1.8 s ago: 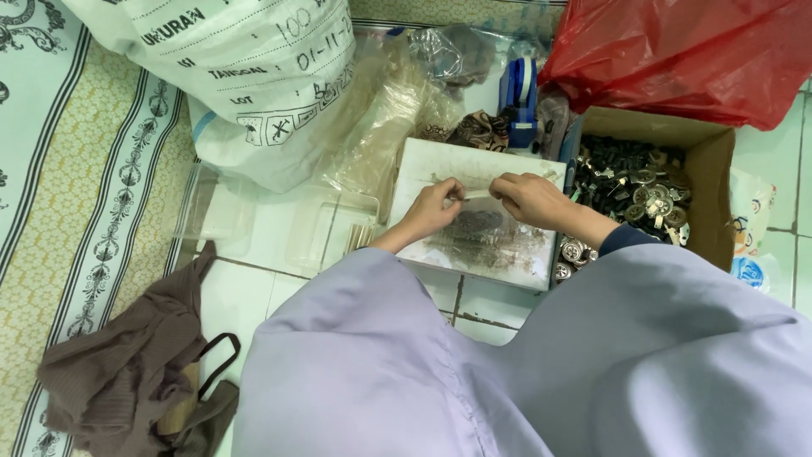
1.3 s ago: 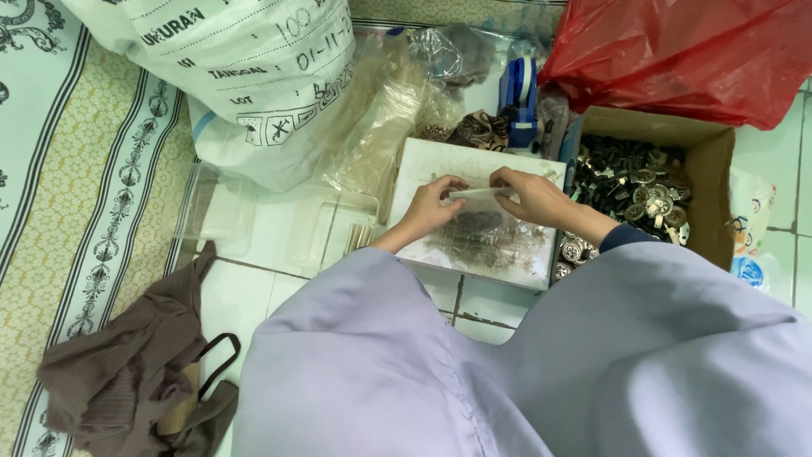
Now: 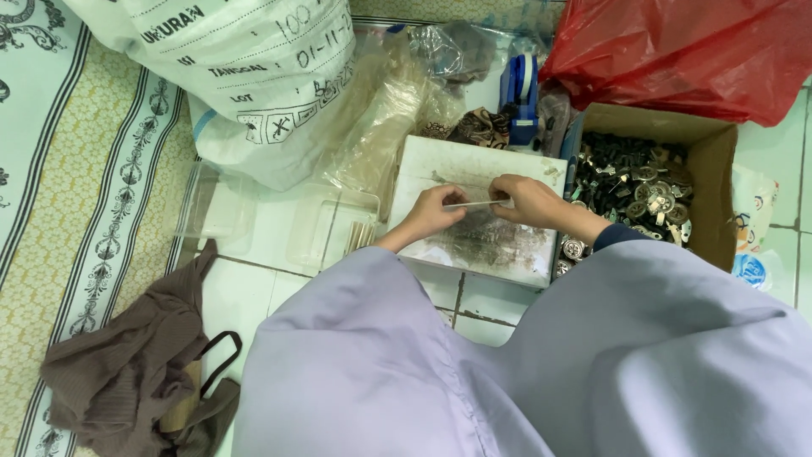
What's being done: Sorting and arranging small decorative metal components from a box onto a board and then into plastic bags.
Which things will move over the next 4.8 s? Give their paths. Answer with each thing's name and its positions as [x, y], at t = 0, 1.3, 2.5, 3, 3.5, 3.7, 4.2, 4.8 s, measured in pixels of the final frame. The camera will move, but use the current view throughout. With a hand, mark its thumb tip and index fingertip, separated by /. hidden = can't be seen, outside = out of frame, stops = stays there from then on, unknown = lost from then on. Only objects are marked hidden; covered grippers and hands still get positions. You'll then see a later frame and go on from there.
small clear bag of metal ornaments with white folded top: [477, 211] [479, 197] [477, 204] [477, 205] [477, 205] [481, 202] [482, 189] [483, 181]
left hand: [464, 212]/[465, 202] [473, 182]/[477, 177] [470, 178]/[477, 194] [470, 181]/[479, 189] [472, 179]/[481, 189] [472, 180]/[482, 188] [471, 175]/[477, 172] [466, 167]/[469, 168]
right hand: [497, 208]/[496, 196] [496, 189]/[483, 181] [498, 185]/[488, 172] [507, 185]/[485, 178] [507, 186]/[482, 181] [506, 193]/[494, 151] [505, 176]/[495, 170] [505, 166]/[491, 164]

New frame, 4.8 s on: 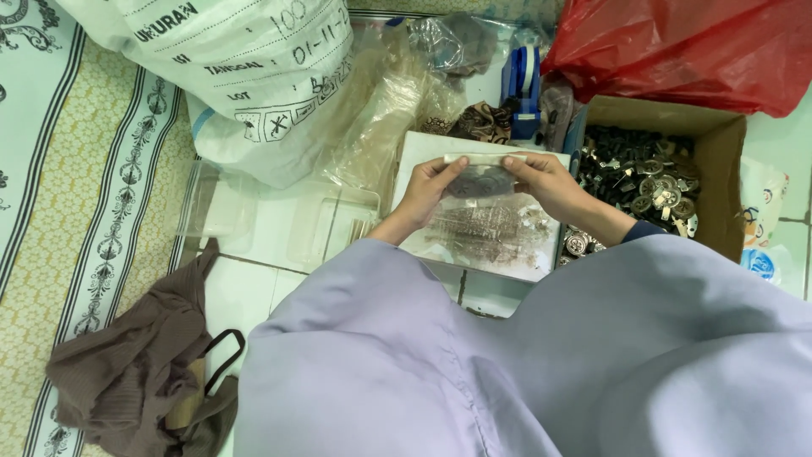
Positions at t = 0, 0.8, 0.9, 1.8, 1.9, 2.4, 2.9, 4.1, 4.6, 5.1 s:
small clear bag of metal ornaments with white folded top: [482, 176] [482, 185] [483, 186] [470, 179] [472, 183] [483, 198] [477, 192] [471, 186] stops
brown patterned cloth: [482, 122] [482, 122] [482, 122] [482, 122] [482, 122] [463, 118] [444, 114] stops
left hand: [465, 163]/[469, 164] [470, 172]/[467, 163] [471, 174]/[469, 166] [458, 169]/[458, 168] [462, 172]/[460, 170] [472, 188]/[471, 186] [464, 183]/[463, 181] [456, 177]/[454, 178] stops
right hand: [504, 161]/[490, 159] [499, 170]/[489, 169] [501, 171]/[490, 171] [510, 132]/[508, 132] [506, 132]/[507, 124] [484, 129]/[477, 123] [535, 110]/[549, 103] [531, 106]/[534, 110] [533, 120]/[537, 126] [521, 137]/[533, 139]

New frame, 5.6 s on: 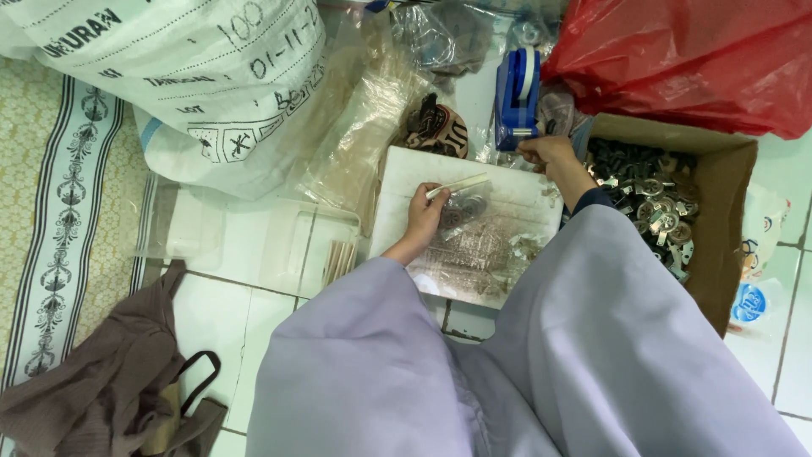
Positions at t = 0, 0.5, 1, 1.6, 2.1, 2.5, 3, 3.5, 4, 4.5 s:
small clear bag of metal ornaments with white folded top: [462, 199] [465, 201] [466, 198] [483, 188] [490, 192] [493, 191] [485, 191] [495, 190] [495, 195] [499, 198]
left hand: [448, 190]/[446, 190] [450, 191]/[448, 190] [451, 187]/[449, 187] [467, 181]/[465, 179] [484, 191]/[480, 189] [481, 195]/[477, 192] [475, 196]/[472, 194] [482, 184]/[479, 185] [498, 188]/[482, 170] [499, 197]/[493, 178]
right hand: [520, 144]/[523, 150] [522, 144]/[528, 148] [530, 149]/[528, 148] [509, 184]/[504, 180] [499, 189]/[498, 183] [492, 189]/[497, 186] [486, 189]/[505, 182] [491, 195]/[501, 182] [503, 186]/[496, 189] [509, 181]/[500, 188]

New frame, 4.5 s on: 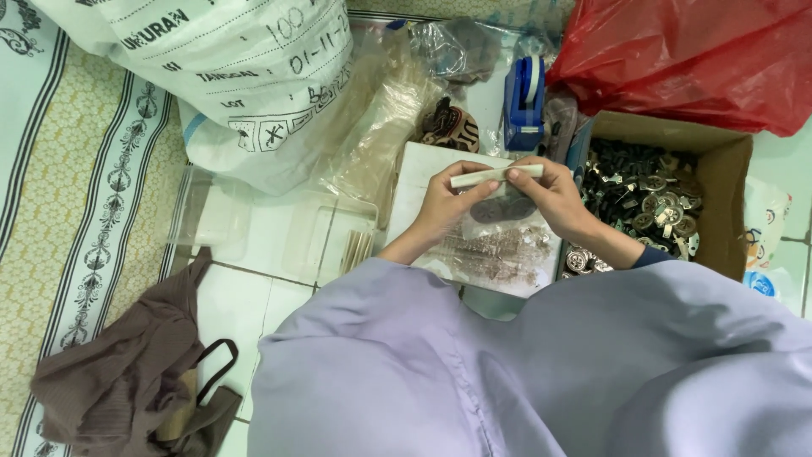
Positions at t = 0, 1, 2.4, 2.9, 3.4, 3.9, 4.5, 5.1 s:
small clear bag of metal ornaments with white folded top: [499, 189] [491, 193] [421, 207] [339, 237] [339, 243] [344, 244] [351, 240] [351, 241]
left hand: [499, 188]/[493, 172] [502, 202]/[498, 198] [407, 210]/[396, 182] [332, 245]/[333, 239] [338, 248]/[333, 243] [367, 256]/[335, 238] [379, 258]/[349, 241] [376, 260]/[344, 242]
right hand: [508, 173]/[500, 180] [498, 181]/[496, 188] [441, 202]/[434, 202] [354, 228]/[345, 223] [345, 225]/[335, 228] [355, 223]/[342, 220] [335, 213]/[354, 220] [339, 212]/[359, 225]

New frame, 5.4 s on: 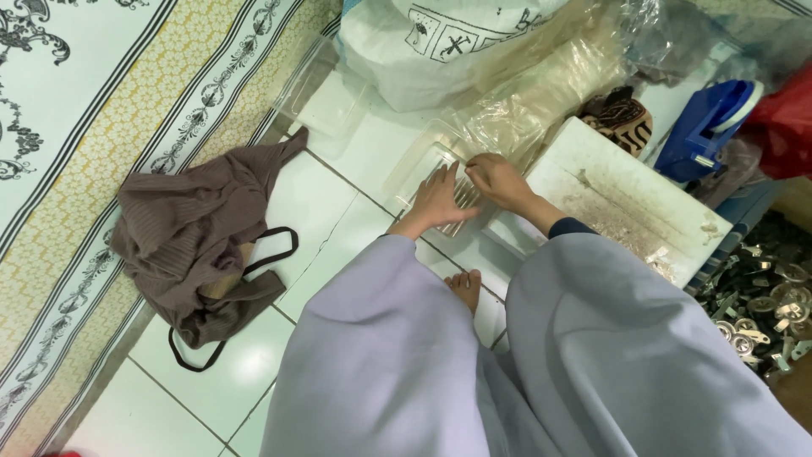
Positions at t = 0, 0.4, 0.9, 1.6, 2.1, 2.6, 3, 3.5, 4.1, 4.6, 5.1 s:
brown patterned cloth: [619, 119] [615, 120] [609, 125] [648, 215] [656, 255] [666, 243] [679, 262] [684, 266] [678, 262] [671, 255] [705, 253]
left hand: [479, 209]/[455, 163] [567, 181]/[557, 144] [609, 153]/[608, 141] [662, 253]/[670, 232] [664, 282]/[681, 260] [674, 244]/[652, 273] [672, 249]/[679, 259] [689, 274]/[694, 275] [693, 246]/[693, 262] [626, 251]/[661, 252] [658, 263]/[658, 275]
right hand: [469, 170]/[469, 162] [621, 134]/[625, 130] [617, 146]/[614, 151] [703, 240]/[695, 212] [729, 291]/[729, 255] outside/[726, 234] [757, 289]/[758, 224] [779, 302]/[754, 235] [781, 259]/[792, 220] [784, 258]/[793, 228] [811, 258]/outside

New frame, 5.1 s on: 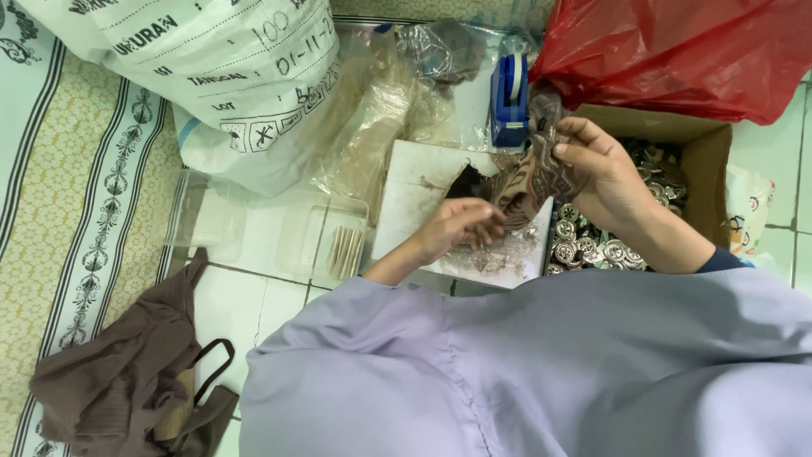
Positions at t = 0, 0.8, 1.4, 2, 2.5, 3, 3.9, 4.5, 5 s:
brown patterned cloth: [524, 182] [465, 200] [467, 185] [477, 163] [436, 186] [458, 194] [468, 213] [470, 209] [451, 177]
left hand: [490, 208]/[502, 216] [460, 188]/[471, 184] [440, 162]/[466, 169] [470, 180]/[485, 190] [457, 175]/[460, 186] [420, 173]/[451, 170] [482, 200]/[488, 187] [478, 201]/[481, 186] [479, 201]/[481, 187]
right hand: [558, 150]/[560, 126] [486, 240]/[476, 220] [506, 212]/[499, 184] [482, 213]/[468, 203] [488, 210]/[473, 206] [603, 107]/[509, 123] [587, 121]/[507, 117] [594, 99]/[511, 101] [589, 108]/[502, 113]

